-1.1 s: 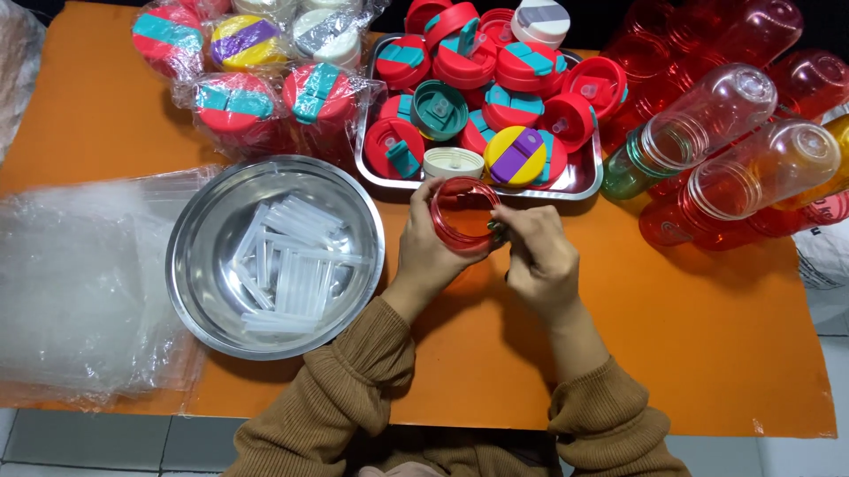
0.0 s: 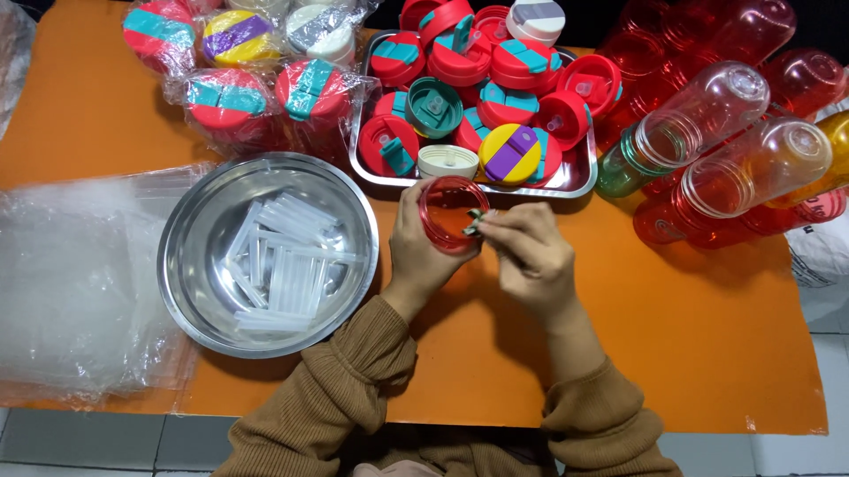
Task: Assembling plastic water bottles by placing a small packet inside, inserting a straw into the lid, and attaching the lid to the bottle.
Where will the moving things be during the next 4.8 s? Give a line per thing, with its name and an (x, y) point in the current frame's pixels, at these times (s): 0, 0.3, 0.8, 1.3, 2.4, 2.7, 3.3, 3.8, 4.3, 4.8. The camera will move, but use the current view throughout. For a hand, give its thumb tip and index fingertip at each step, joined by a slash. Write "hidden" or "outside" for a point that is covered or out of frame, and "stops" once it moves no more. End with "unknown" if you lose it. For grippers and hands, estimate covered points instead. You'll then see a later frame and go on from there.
red translucent bottle: (452, 219) (485, 255) (460, 225) (463, 220) (484, 263) (483, 234) (471, 231) (469, 237) (474, 227) (474, 227)
green patterned cloth: (474, 223) (496, 230) (487, 217) (457, 238) (481, 211) (458, 254) (511, 268) (512, 262) (530, 267) (530, 267)
left hand: (474, 238)/(432, 180) (505, 292)/(491, 213) (497, 247)/(455, 186) (475, 238)/(447, 187) (505, 294)/(484, 220) (497, 279)/(476, 205) (501, 269)/(454, 191) (490, 283)/(438, 197) (333, 256)/(312, 232) (309, 282)/(290, 267)
right hand: (485, 228)/(480, 232) (516, 222)/(498, 226) (521, 222)/(491, 216) (487, 240)/(459, 238) (499, 228)/(479, 227) (496, 265)/(464, 282) (518, 234)/(507, 218) (532, 220)/(520, 209) (345, 282)/(323, 272) (313, 286)/(311, 250)

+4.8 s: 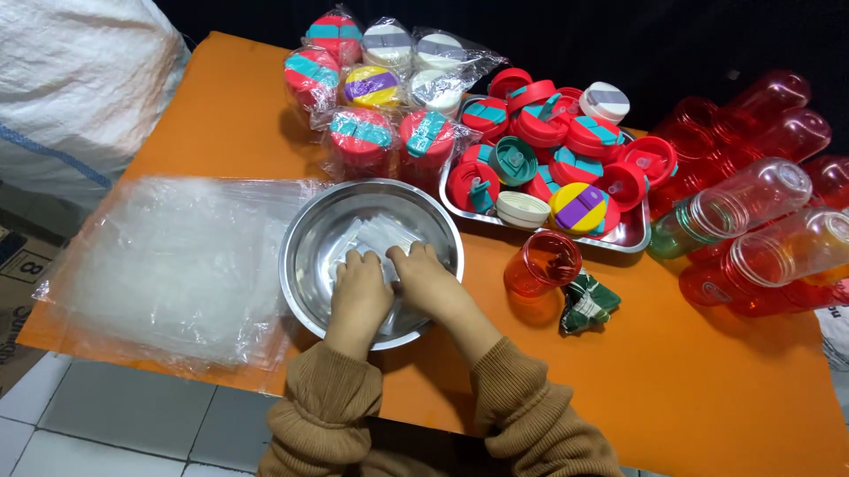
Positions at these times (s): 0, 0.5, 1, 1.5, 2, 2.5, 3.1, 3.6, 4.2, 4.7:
green patterned cloth: (586, 302) (586, 302) (586, 302) (577, 296) (617, 245) (548, 230) (601, 246) (602, 237) (562, 249) (602, 224)
clear plastic straw: hidden hidden (511, 229) (553, 186) (567, 222) (562, 232) (580, 259) (578, 245) (540, 232) (542, 228)
left hand: (389, 285)/(375, 269) (381, 264)/(367, 254) (495, 251)/(501, 241) (541, 201)/(547, 216) (538, 232)/(549, 254) (528, 236)/(537, 246) (572, 259)/(566, 279) (571, 244)/(559, 266) (526, 211)/(538, 242) (542, 223)/(547, 228)
right hand: (393, 289)/(394, 258) (397, 287)/(390, 253) (505, 275)/(499, 268) (567, 293)/(568, 261) (614, 243)/(627, 225) (543, 266)/(550, 229) (606, 245)/(606, 237) (605, 225)/(599, 223) (567, 248)/(565, 246) (609, 233)/(605, 221)

